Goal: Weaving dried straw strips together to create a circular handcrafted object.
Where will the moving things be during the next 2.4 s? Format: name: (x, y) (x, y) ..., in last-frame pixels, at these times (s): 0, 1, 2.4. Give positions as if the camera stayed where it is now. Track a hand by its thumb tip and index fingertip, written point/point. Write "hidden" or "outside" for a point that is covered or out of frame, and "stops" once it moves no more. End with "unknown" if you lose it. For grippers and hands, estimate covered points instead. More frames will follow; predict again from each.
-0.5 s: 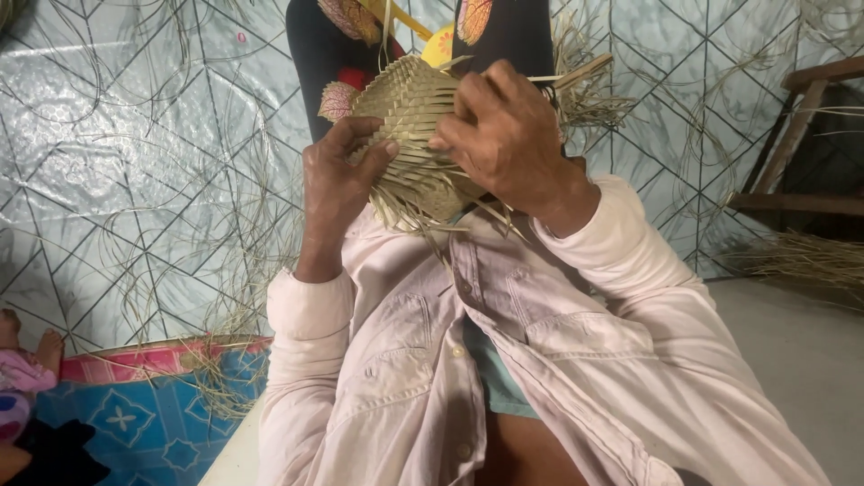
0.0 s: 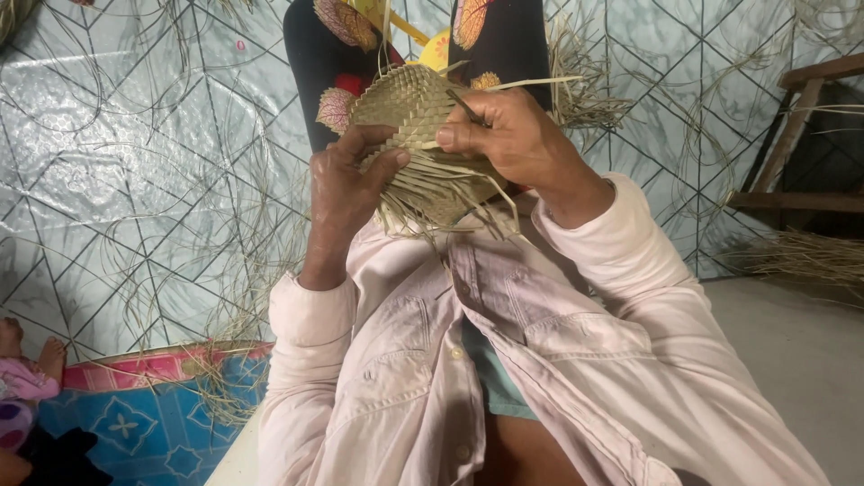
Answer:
circular woven straw piece: (419, 138) (418, 140) (422, 104)
left hand: (405, 160)/(390, 137) (379, 145)/(394, 147) (389, 76)/(412, 62)
right hand: (440, 143)/(454, 149) (432, 149)/(445, 153) (466, 102)/(473, 98)

